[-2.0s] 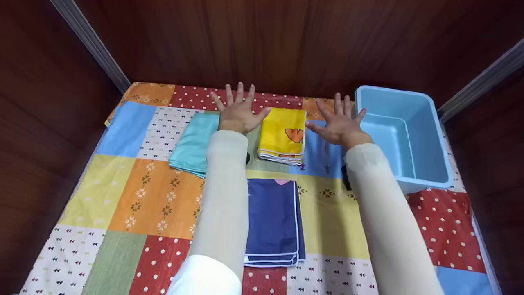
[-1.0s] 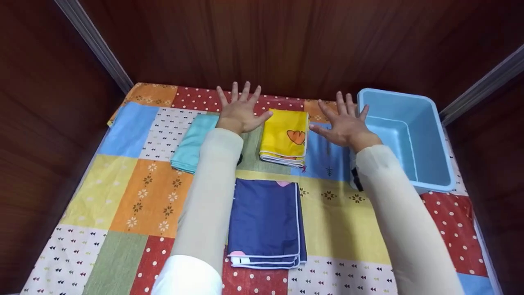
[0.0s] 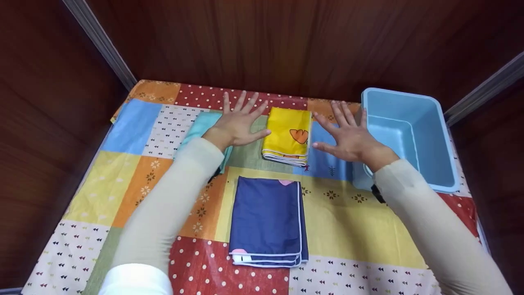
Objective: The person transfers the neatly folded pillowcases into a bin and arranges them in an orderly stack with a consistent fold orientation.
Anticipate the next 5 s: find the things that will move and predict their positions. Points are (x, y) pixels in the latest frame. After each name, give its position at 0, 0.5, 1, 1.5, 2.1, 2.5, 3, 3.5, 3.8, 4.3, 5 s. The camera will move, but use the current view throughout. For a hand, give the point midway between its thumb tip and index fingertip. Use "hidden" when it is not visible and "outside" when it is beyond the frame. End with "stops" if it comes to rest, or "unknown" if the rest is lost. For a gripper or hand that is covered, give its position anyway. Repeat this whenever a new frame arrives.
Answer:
right hand: (318, 126) (314, 141) (311, 154) (307, 168) (304, 185) (302, 193) (296, 198) (299, 193) (303, 194) (297, 197) (300, 192)

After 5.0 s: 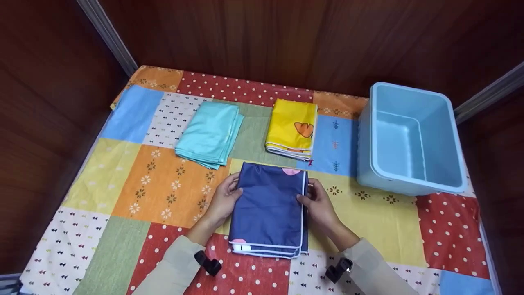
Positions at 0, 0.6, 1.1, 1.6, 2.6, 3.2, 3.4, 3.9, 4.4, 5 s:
folded navy blue pillowcase: (269, 209) (270, 207) (269, 208) (270, 205) (277, 196) (282, 187) (285, 184) (294, 175) (310, 169) (335, 165)
left hand: (248, 179) (254, 184) (255, 190) (255, 185) (259, 174) (263, 164) (265, 161) (272, 150) (286, 143) (311, 137)
right hand: (303, 187) (297, 188) (291, 199) (294, 196) (301, 184) (308, 174) (311, 171) (321, 162) (337, 155) (361, 151)

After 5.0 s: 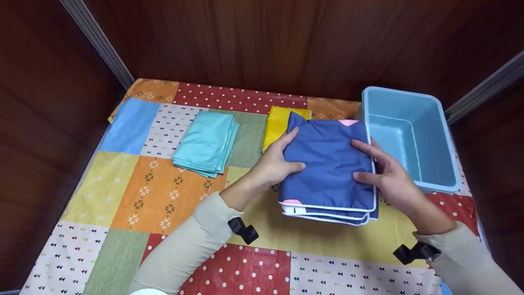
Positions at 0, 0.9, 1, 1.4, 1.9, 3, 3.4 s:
folded navy blue pillowcase: (328, 169) (358, 164) (362, 162) (379, 162) (394, 158) (417, 141) (428, 135)
left hand: (305, 142) (334, 137) (338, 135) (353, 133) (369, 131) (396, 116) (401, 108)
right hand: (354, 154) (386, 149) (390, 149) (408, 146) (424, 144) (455, 132) (463, 123)

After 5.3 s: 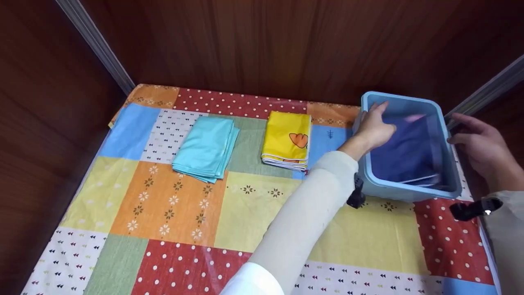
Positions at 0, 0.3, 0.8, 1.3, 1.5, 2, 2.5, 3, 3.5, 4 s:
left hand: (396, 111) (394, 115) (383, 105) (363, 102) (346, 102) (316, 102) (298, 106) (287, 116) (282, 124) (279, 130)
right hand: (447, 124) (444, 122) (439, 112) (409, 113) (400, 114) (372, 115) (342, 117) (321, 124) (309, 134) (305, 140)

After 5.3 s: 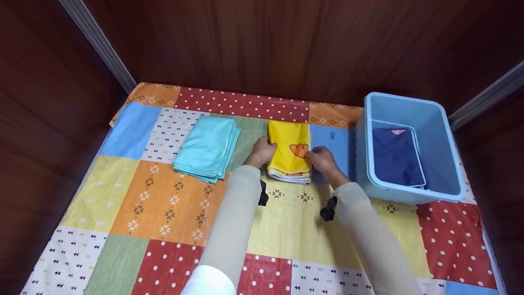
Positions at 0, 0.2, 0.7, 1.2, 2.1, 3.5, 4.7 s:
right hand: (314, 148) (312, 153) (313, 155) (314, 144) (301, 154) (306, 148) (311, 143)

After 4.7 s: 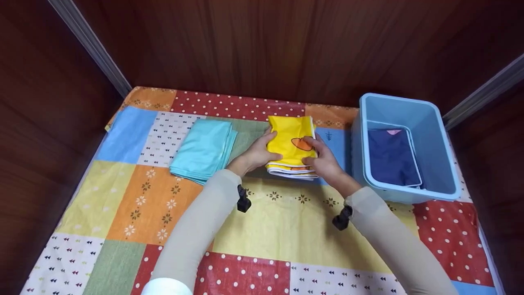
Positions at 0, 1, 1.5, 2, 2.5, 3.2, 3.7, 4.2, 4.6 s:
folded yellow pillowcase with orange print: (292, 147) (291, 146) (293, 144) (296, 141) (299, 137) (306, 135) (311, 134) (320, 132) (328, 130)
left hand: (283, 141) (282, 140) (283, 139) (287, 136) (290, 131) (295, 127) (301, 126) (309, 124) (316, 121)
right hand: (307, 145) (307, 145) (309, 145) (313, 142) (316, 138) (322, 136) (328, 134) (338, 132) (347, 129)

